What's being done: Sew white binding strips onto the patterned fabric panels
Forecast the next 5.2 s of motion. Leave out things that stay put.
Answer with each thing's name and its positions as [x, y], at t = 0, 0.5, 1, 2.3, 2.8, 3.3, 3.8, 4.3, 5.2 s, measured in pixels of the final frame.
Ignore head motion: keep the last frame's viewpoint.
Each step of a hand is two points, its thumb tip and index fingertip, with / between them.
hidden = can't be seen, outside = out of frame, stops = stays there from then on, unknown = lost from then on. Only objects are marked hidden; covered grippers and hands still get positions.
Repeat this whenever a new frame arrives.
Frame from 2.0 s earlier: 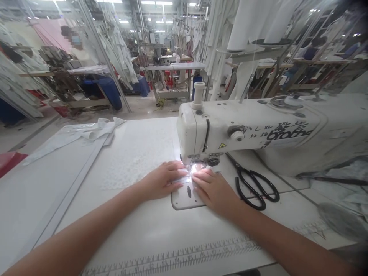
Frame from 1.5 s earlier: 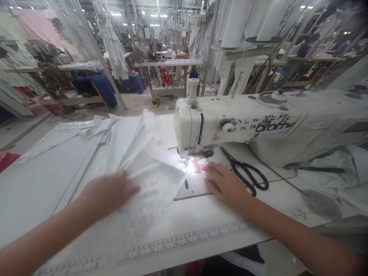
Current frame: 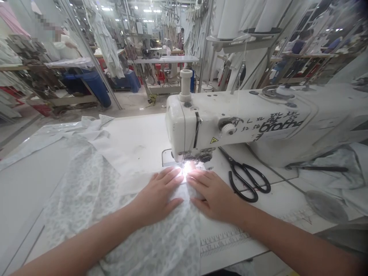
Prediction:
patterned fabric panel with white binding: [124, 199] [121, 196] [118, 202] hidden [122, 225] outside outside outside outside
large black scissors: [243, 173] [243, 173] [243, 173] [240, 173] [265, 218] outside outside outside outside
right hand: [193, 198]/[186, 182] [192, 201]/[185, 183] [195, 200]/[188, 183] [247, 187]/[248, 178] [258, 229]/[265, 231] outside outside outside outside

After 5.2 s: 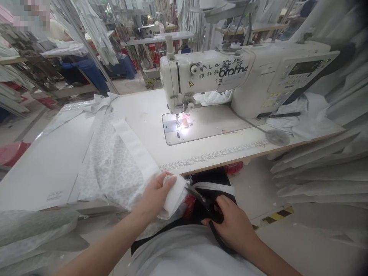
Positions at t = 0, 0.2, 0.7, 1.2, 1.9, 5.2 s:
patterned fabric panel with white binding: [118, 170] [118, 170] [127, 172] [128, 162] [122, 156] [144, 179]
large black scissors: [212, 210] [208, 209] [213, 209] [225, 130] [229, 120] [229, 120]
left hand: [177, 176]/[176, 182] [181, 179]/[179, 185] [172, 149]/[169, 153] [178, 146]/[178, 147] [178, 157]/[181, 152] [166, 155]/[167, 143]
right hand: [206, 217]/[217, 214] [204, 217]/[213, 212] [207, 215]/[219, 219] [223, 135]/[228, 132] [191, 157]/[188, 148] [184, 191]/[180, 181]

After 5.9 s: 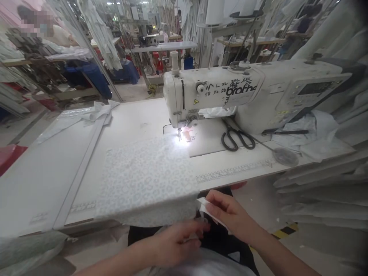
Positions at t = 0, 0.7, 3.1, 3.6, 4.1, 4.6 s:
patterned fabric panel with white binding: [151, 180] [143, 208] [148, 179] [148, 174] stops
left hand: [202, 243]/[214, 236] [155, 171]/[153, 170] [181, 156]/[182, 148] [179, 150]/[182, 141] [179, 155]/[183, 146] [179, 154]/[180, 144]
right hand: [204, 204]/[212, 215] [170, 225]/[170, 236] unknown

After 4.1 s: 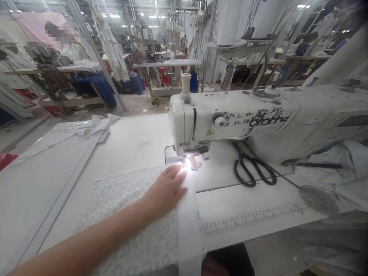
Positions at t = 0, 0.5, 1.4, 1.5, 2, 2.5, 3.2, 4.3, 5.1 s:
patterned fabric panel with white binding: [141, 219] [139, 220] [151, 216] [151, 216] [147, 225] [134, 221] [136, 201] [147, 204] [149, 203]
left hand: [185, 190]/[189, 176] [184, 188]/[186, 173] [144, 195]/[142, 179] [144, 194]/[142, 179] [147, 197]/[147, 181] [183, 238]/[187, 210] [179, 177]/[180, 161] outside outside

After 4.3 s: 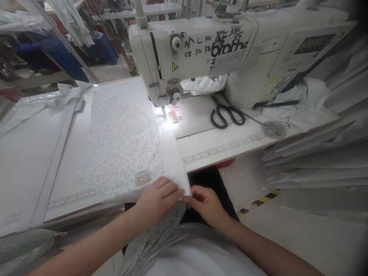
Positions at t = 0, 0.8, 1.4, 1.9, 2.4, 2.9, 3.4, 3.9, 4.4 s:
patterned fabric panel with white binding: [128, 146] [130, 145] [127, 143] [123, 147] [121, 132] [125, 126] [123, 116] [119, 112] [118, 109]
left hand: [178, 196]/[185, 194] [182, 199]/[189, 197] [167, 173]/[171, 167] [164, 167]/[169, 152] [160, 146]/[165, 138] [159, 141]/[166, 136] [157, 130]/[164, 126] [153, 122]/[161, 118] [153, 121]/[160, 119]
right hand: [183, 199]/[190, 205] [189, 200]/[189, 204] [190, 195]/[185, 198] [186, 191]/[179, 199] [175, 157]/[172, 165] [169, 134]/[169, 142] [167, 126]/[166, 129] stops

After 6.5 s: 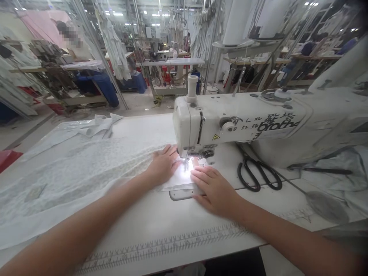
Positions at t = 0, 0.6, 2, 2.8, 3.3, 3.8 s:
patterned fabric panel with white binding: [92, 175] [97, 170] [111, 167] [100, 169] [91, 169] [76, 168]
large black scissors: [254, 169] [254, 169] [254, 169] [254, 169] [252, 169] [256, 188]
left hand: [180, 161]/[178, 163] [182, 178]/[189, 175] [183, 180]/[191, 179] [180, 175]/[188, 169] [181, 158]/[181, 163] [182, 163]/[180, 162]
right hand: [194, 195]/[190, 178] [195, 196]/[189, 179] [195, 196]/[190, 174] [200, 192]/[194, 176] [256, 177]/[260, 173] [251, 194]/[260, 196]

